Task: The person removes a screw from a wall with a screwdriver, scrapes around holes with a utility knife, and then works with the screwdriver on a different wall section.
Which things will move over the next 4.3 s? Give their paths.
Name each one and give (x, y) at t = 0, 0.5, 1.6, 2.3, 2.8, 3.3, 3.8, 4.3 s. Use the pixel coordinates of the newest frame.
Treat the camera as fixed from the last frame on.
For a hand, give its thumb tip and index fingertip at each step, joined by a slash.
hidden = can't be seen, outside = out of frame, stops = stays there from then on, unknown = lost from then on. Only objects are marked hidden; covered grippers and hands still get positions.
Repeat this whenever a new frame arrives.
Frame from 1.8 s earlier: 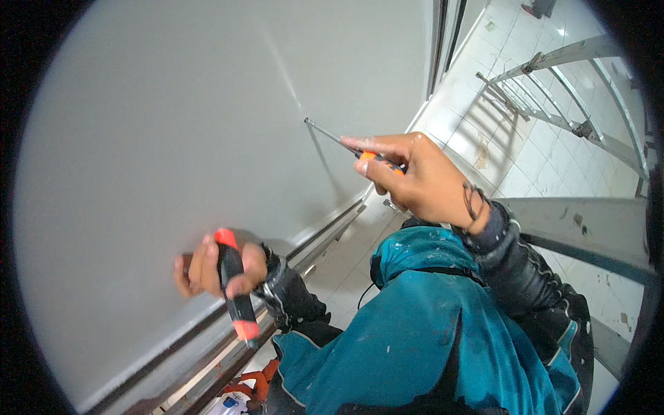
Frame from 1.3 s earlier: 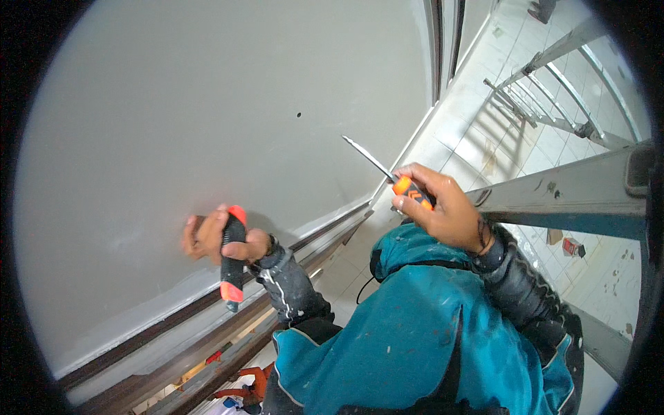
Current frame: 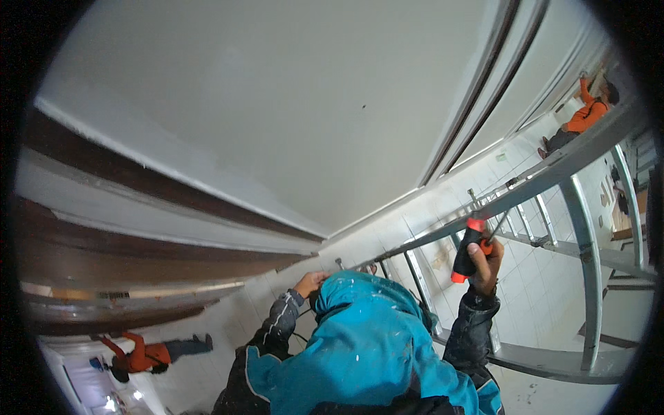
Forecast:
orange and black screwdriver: (489, 242) (481, 235) (463, 231) (474, 231) (473, 235) (476, 235) (466, 234) (508, 288)
red and black utility knife: (468, 249) (460, 244) (449, 245) (457, 247) (456, 247) (458, 246) (453, 246) (492, 274)
left hand: (329, 282)/(333, 277) (334, 307)/(335, 304) (320, 217)/(324, 218) (318, 231)/(323, 232) (326, 311)/(329, 313) (326, 342)/(328, 345) (313, 318)/(315, 322) (317, 264)/(318, 270)
right hand: (470, 243)/(471, 237) (463, 240)/(465, 236) (451, 239)/(451, 238) (457, 238)/(456, 236) (457, 244)/(457, 239) (460, 243)/(461, 238) (453, 245)/(456, 241) (501, 273)/(499, 274)

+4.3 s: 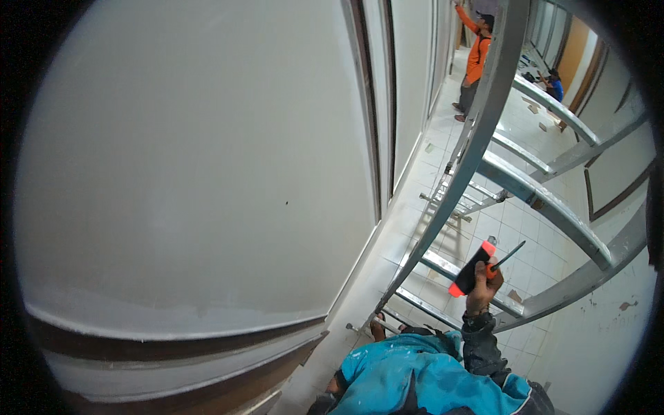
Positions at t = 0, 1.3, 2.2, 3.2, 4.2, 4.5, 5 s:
orange and black screwdriver: (495, 268) (498, 245) (467, 275) (454, 291) (519, 285) (524, 138) outside
red and black utility knife: (473, 268) (486, 252) (457, 267) (444, 309) (515, 295) (540, 174) outside
left hand: (326, 346)/(330, 349) (460, 126)/(461, 143) (414, 157)/(425, 167) (435, 180)/(434, 183) (381, 199)/(389, 205) (356, 217)/(356, 214) (387, 151)/(391, 142)
right hand: (480, 261)/(479, 263) (492, 240)/(483, 242) (465, 251)/(459, 247) (441, 302)/(440, 298) (519, 302)/(512, 290) (551, 189)/(505, 149) outside

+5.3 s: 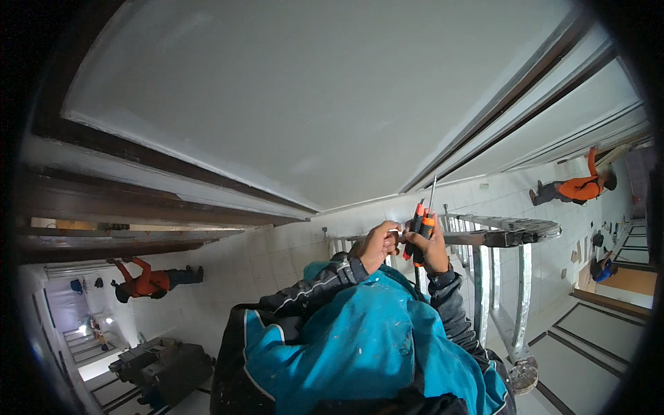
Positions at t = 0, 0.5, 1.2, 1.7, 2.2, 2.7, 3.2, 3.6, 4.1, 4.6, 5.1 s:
orange and black screwdriver: (428, 221) (406, 218) (358, 232) (349, 228) (370, 231) (299, 171) (206, 91) (215, 100) (213, 97) (207, 75) (206, 87)
red and black utility knife: (414, 230) (411, 230) (412, 233) (406, 234) (401, 229) (426, 208) (542, 69) (530, 54) (523, 55) (517, 57) (511, 58)
left hand: (393, 222)/(398, 229) (412, 226)/(412, 226) (357, 224)/(367, 233) (354, 208)/(353, 224) (390, 215)/(402, 204) (299, 143)/(305, 162) (205, 73)/(212, 83) (207, 86)/(218, 92) (208, 81)/(224, 85) (198, 60)/(213, 60) (191, 68)/(207, 79)
right hand: (406, 235)/(418, 216) (402, 233)/(412, 221) (404, 246)/(409, 227) (408, 248)/(415, 211) (404, 240)/(405, 221) (434, 204)/(429, 185) (540, 64)/(545, 60) (525, 48)/(530, 39) (536, 52)/(537, 35) (519, 45)/(518, 24) (508, 51)/(511, 39)

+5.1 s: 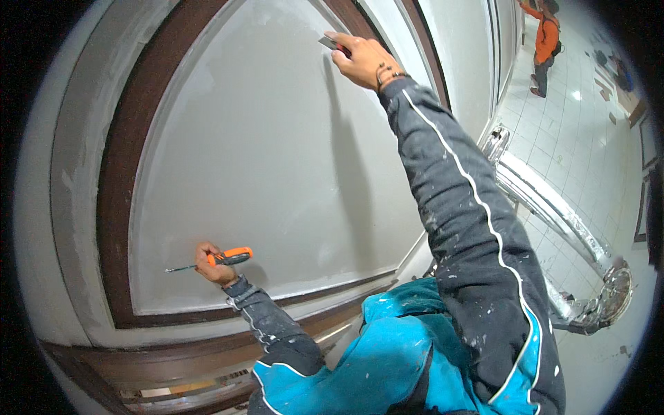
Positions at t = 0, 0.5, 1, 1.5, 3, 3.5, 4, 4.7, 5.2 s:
orange and black screwdriver: (214, 259) (221, 255) (226, 265) (224, 268) (225, 278) (227, 271) (226, 273) (225, 277) (220, 274)
red and black utility knife: (348, 53) (342, 71) (355, 70) (351, 74) (341, 77) (345, 65) (346, 74) (336, 99) (320, 116)
left hand: (197, 256)/(212, 254) (209, 242)/(222, 248) (214, 254)/(227, 259) (212, 257)/(225, 262) (215, 266)/(229, 268) (220, 261)/(230, 259) (216, 261)/(229, 261) (213, 267)/(226, 267) (211, 265)/(224, 267)
right hand: (337, 55)/(332, 39) (332, 73)/(324, 56) (350, 72)/(334, 60) (346, 76)/(333, 63) (335, 78)/(325, 69) (340, 67)/(331, 58) (336, 76)/(332, 69) (319, 83)/(323, 84) (306, 86)/(308, 100)

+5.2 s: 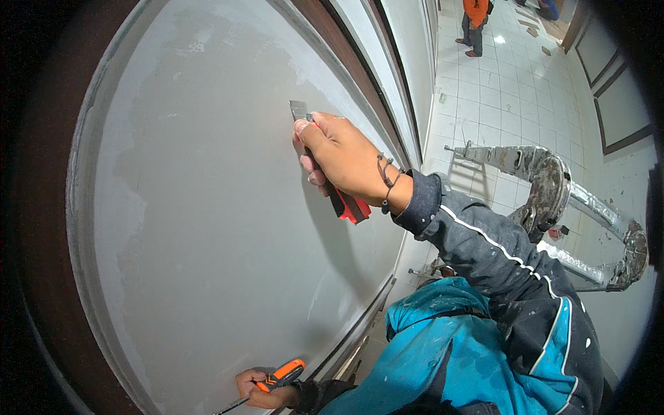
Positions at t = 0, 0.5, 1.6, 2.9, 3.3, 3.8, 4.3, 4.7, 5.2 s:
orange and black screwdriver: (262, 387) (262, 385) (262, 386) (263, 389) (264, 389) (266, 390) (277, 385) (275, 383) (267, 389)
red and black utility knife: (329, 168) (314, 176) (344, 161) (361, 137) (363, 140) (361, 129) (350, 129) (336, 155) (331, 144)
left hand: (248, 383)/(261, 376) (245, 383)/(261, 377) (246, 382)/(261, 377) (246, 387)/(261, 382) (248, 387)/(260, 380) (245, 382)/(262, 379) (254, 387)/(270, 380) (253, 400)/(270, 383) (244, 409)/(253, 394)
right hand: (298, 126)/(303, 147) (288, 124)/(285, 142) (325, 117)/(292, 127) (332, 105)/(286, 113) (335, 104)/(292, 112) (326, 91)/(294, 104) (306, 97)/(290, 117) (294, 107)/(297, 118) (293, 106)/(303, 108)

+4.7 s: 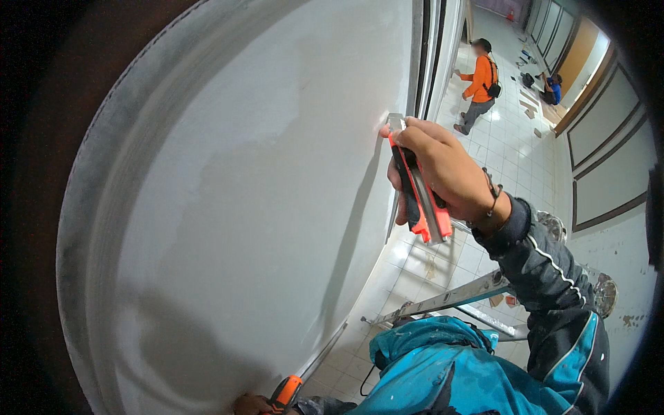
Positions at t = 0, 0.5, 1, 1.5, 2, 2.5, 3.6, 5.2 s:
orange and black screwdriver: (278, 405) (277, 411) (276, 408) outside (257, 413) (287, 414) outside outside
red and black utility knife: (417, 184) (418, 174) (412, 166) (418, 132) (414, 178) (387, 165) (388, 130) outside
left hand: outside/(268, 404) outside outside/(262, 411) outside outside/(246, 408) outside/(280, 408) outside outside
right hand: (401, 132)/(387, 142) (399, 131)/(398, 135) (405, 149)/(404, 136) (391, 110)/(400, 117) (398, 146)/(396, 142) (373, 140)/(372, 114) (370, 95)/(375, 116) outside

